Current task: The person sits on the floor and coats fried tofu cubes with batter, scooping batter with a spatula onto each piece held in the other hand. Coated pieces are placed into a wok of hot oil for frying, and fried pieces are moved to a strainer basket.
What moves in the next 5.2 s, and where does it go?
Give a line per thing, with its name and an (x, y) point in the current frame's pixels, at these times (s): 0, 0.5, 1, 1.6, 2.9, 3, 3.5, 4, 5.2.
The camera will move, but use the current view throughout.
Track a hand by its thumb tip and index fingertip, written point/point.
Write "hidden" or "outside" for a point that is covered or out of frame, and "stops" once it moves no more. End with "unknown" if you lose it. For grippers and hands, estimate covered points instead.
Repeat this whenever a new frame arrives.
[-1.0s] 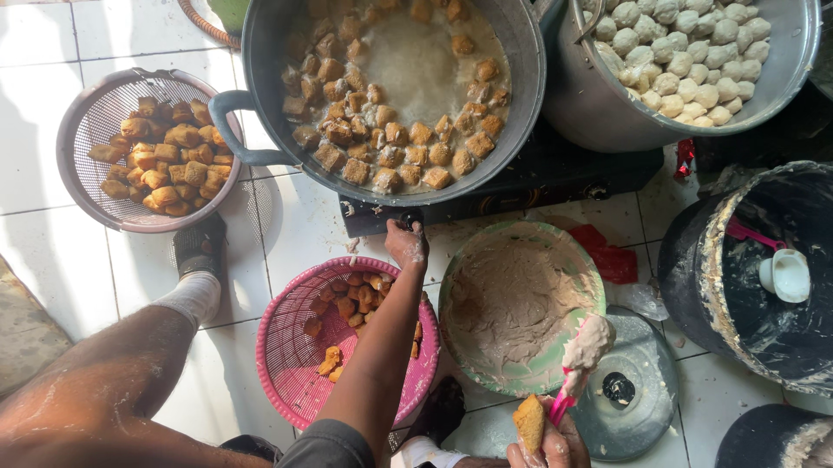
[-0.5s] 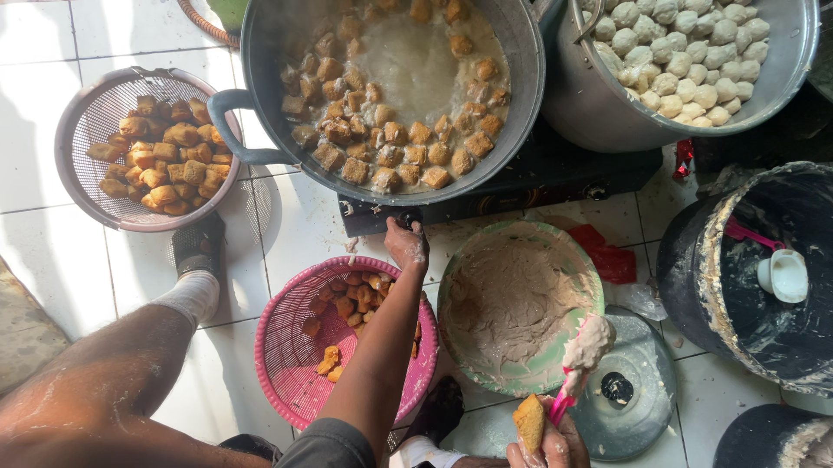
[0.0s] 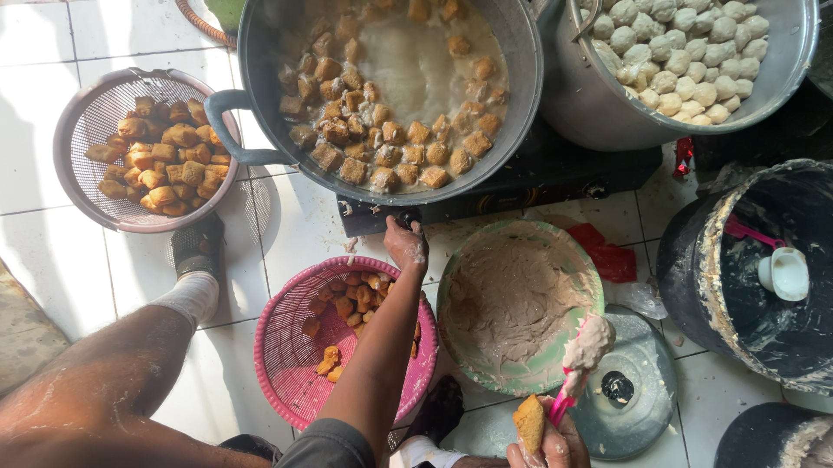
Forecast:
pink spatula with batter: (577, 371) (577, 372) (577, 373) (578, 373) (578, 374) (579, 374) (612, 339) (567, 282) (547, 296)
fried tofu piece: (530, 423) (531, 423) (530, 424) (531, 424) (531, 424) (532, 423) (553, 366) (516, 303) (485, 285)
left hand: (416, 214)/(399, 216) (417, 214)/(398, 214) (416, 217)/(399, 217) (416, 215)/(398, 213) (415, 217)/(398, 216) (415, 216)/(397, 216) (504, 273)/(518, 278) (518, 291)/(526, 290) (484, 274)/(487, 275)
right hand: (555, 391)/(535, 383) (554, 398)/(543, 380) (553, 390)/(535, 396) (551, 386)/(539, 402) (550, 389)/(540, 404) (553, 390)/(541, 403) (573, 373)/(563, 361) (536, 303)/(534, 297) (526, 315)/(516, 315)

